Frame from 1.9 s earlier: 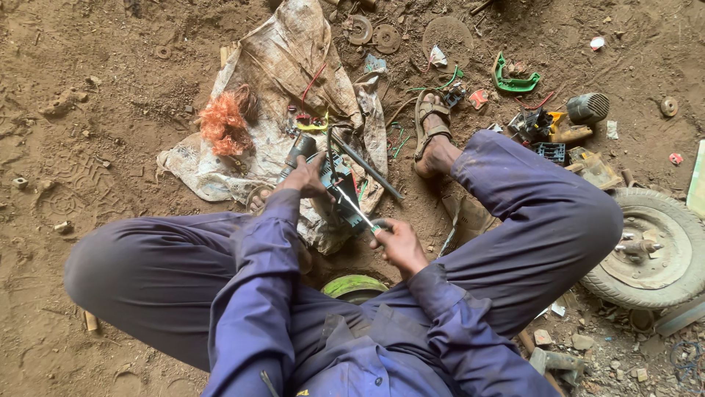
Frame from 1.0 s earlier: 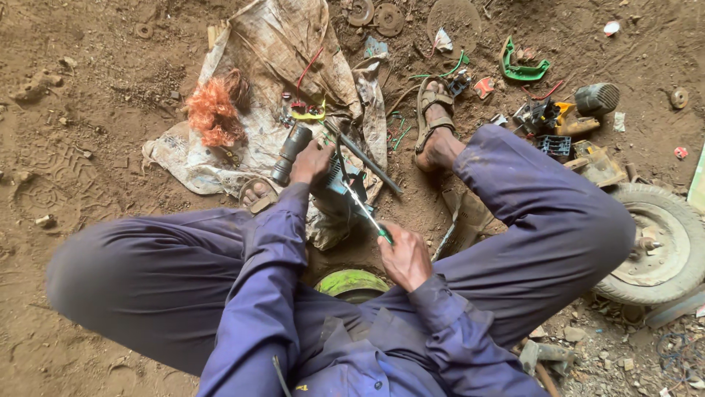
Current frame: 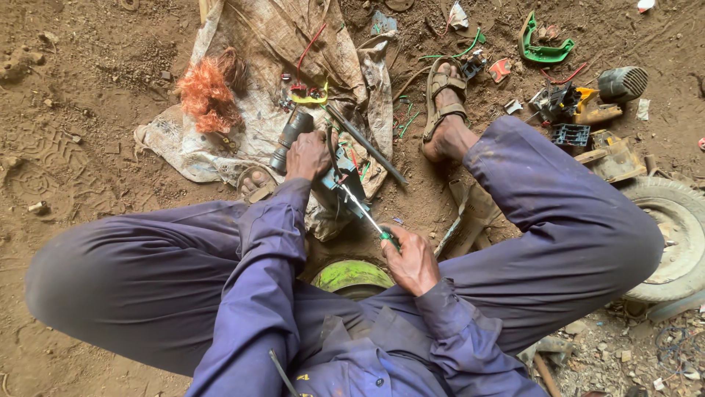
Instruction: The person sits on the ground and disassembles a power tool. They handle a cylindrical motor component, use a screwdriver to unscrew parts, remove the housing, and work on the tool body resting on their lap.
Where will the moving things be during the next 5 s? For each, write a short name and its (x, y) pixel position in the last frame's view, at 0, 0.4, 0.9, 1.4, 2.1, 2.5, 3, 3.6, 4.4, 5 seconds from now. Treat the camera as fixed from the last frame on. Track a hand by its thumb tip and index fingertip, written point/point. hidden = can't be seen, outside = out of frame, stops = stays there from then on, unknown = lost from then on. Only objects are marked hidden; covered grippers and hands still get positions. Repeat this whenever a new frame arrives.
short piece of power cord: (331, 149) (330, 150) (328, 148) (333, 153) (337, 160) (342, 166) (341, 167) (338, 161) (332, 159) (328, 157)
left hand: (335, 130)/(324, 138) (334, 132)/(323, 135) (337, 130)/(323, 136) (340, 132)/(330, 137) (346, 135)/(330, 137) (343, 141)/(332, 144) (351, 142)/(333, 143) (349, 138)/(330, 142) (344, 134)/(328, 140) (340, 130)/(322, 138)
right hand: (383, 241)/(379, 227) (383, 239)/(380, 220) (382, 241)/(379, 223) (386, 230)/(379, 247) (386, 239)/(397, 245) (393, 244)/(382, 245) (379, 243)/(381, 263) (383, 242)/(392, 248) (384, 239)/(394, 243) (381, 242)/(395, 243)

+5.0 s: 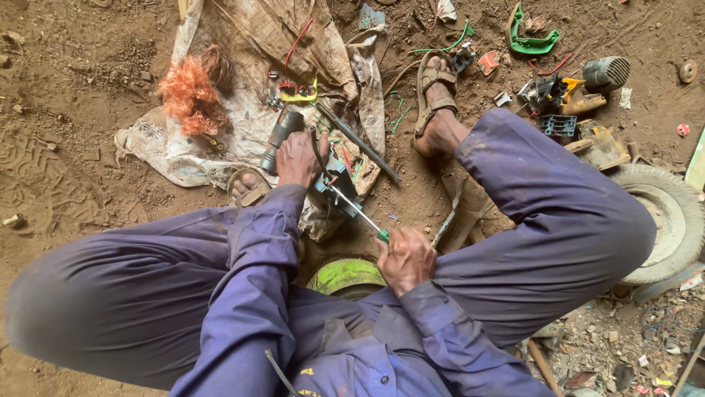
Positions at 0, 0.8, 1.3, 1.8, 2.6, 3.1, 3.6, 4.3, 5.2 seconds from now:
right hand: (376, 240)/(389, 240) (382, 236)/(395, 234) (384, 234)/(392, 233) (376, 230)/(371, 251) (383, 237)/(392, 234) (382, 237)/(395, 249) (382, 235)/(402, 229) (390, 234)/(397, 232) (391, 238)/(405, 234)

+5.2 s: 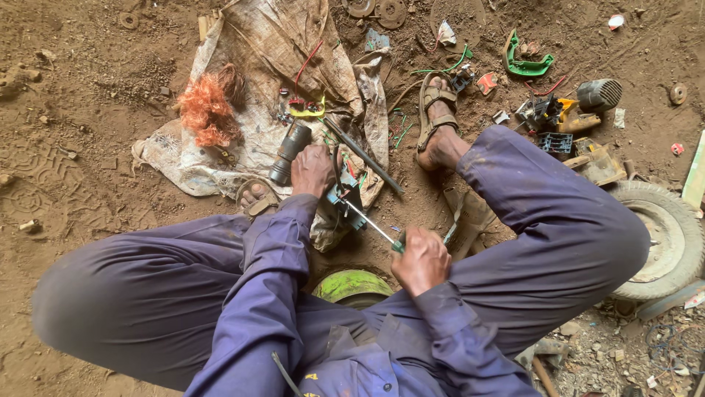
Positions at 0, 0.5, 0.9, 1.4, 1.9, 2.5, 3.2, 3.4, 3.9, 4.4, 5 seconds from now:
green-handled screwdriver: (382, 234) (389, 216) (357, 189) (358, 184) (358, 182) (367, 182) (372, 183) (390, 179) (385, 188) (480, 182) (478, 180)
short piece of power cord: (336, 169) (340, 171) (342, 171) (345, 170) (344, 169) (364, 167) (362, 180) (365, 178) (408, 188) (468, 203) (472, 195)
left hand: (325, 145)/(324, 161) (330, 152)/(327, 157) (331, 150)/(328, 140) (334, 154)/(326, 149) (339, 145)/(327, 150) (340, 147)/(323, 155) (342, 145)/(327, 155) (343, 145)/(327, 152) (344, 147)/(328, 148) (354, 161)/(339, 153) (403, 236)/(411, 240)
right hand: (395, 248)/(408, 244) (368, 215)/(374, 221) (336, 181)/(348, 187) (341, 191)/(350, 199) (346, 191)/(348, 196) (354, 191)/(360, 183) (353, 188)/(356, 184) (371, 183)/(371, 175) (363, 185)/(367, 193) (453, 198)/(448, 188) (452, 191)/(447, 181)

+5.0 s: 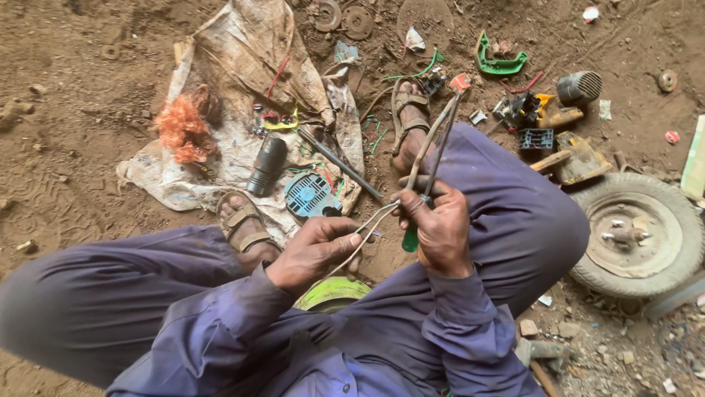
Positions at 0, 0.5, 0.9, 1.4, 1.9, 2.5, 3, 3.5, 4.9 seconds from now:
green-handled screwdriver: (431, 180) (444, 175) (444, 175) (407, 179) (402, 180) (409, 174) (422, 171) (420, 171) (442, 176)
teal power tool housing: (312, 201) (312, 201) (312, 201) (312, 201) (318, 204) (330, 196) (349, 199) (352, 198) (366, 194)
short piece of power cord: (408, 193) (411, 182) (414, 178) (381, 182) (292, 151) (285, 156) stops
left hand: (358, 238)/(370, 242) (366, 248)/(372, 258) (371, 258)/(366, 265) (367, 237)/(364, 241) (322, 206)/(288, 160) (320, 197)/(307, 158) (316, 179)/(331, 160) (323, 179)/(328, 151) (312, 197)/(312, 156)
right hand: (404, 191)/(402, 183) (416, 185)/(414, 176) (418, 186)/(414, 175) (389, 191)/(384, 183) (386, 193)/(383, 183) (392, 186)/(389, 177) (405, 183)/(404, 174) (402, 184)/(403, 175) (419, 192)/(416, 198)

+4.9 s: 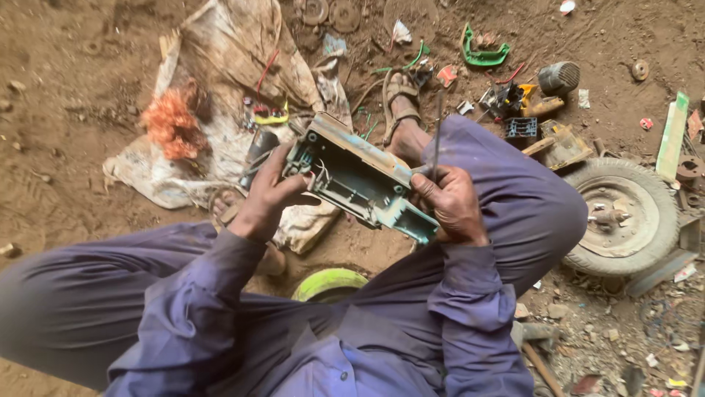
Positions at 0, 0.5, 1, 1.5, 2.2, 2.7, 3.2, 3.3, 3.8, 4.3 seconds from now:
green-handled screwdriver: (434, 160) (447, 163) (449, 161) (465, 152) (415, 177) (413, 186) (421, 184) (422, 183) (420, 179) (417, 178)
teal power tool housing: (360, 180) (373, 188) (377, 187) (364, 198) (348, 216) stops
left hand: (308, 183)/(306, 145) (314, 188)/(319, 167) (323, 187)/(322, 164) (306, 171)/(335, 197) (297, 184)/(328, 195) (304, 178)/(323, 188) (307, 182)/(321, 201) (309, 187)/(324, 203) (322, 207)/(338, 211) (326, 208)/(341, 216)
right hand: (412, 176)/(409, 183) (425, 175)/(420, 185) (430, 171)/(426, 180) (427, 169)/(435, 170) (410, 225)/(392, 199) (409, 230)/(394, 205) (413, 226)/(397, 201) (415, 223)/(398, 201) (411, 219)/(398, 200) (408, 218)/(396, 199)

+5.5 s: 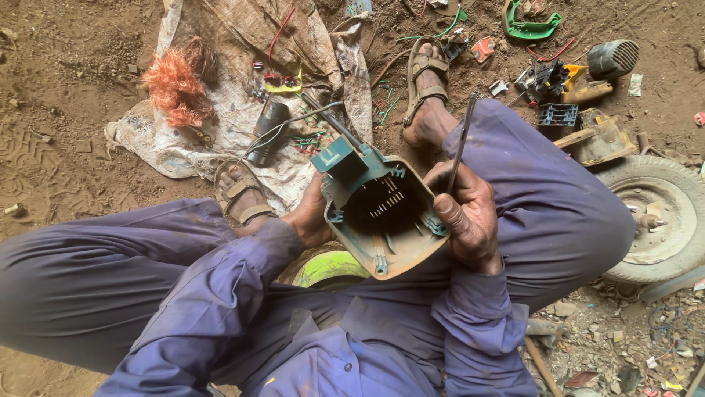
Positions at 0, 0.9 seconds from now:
green-handled screwdriver: (456, 165) (428, 158)
teal power tool housing: (380, 206) (367, 189)
left hand: (322, 163)/(369, 178) (325, 150)/(355, 158)
right hand: (440, 203)/(427, 190) (398, 188)/(409, 173)

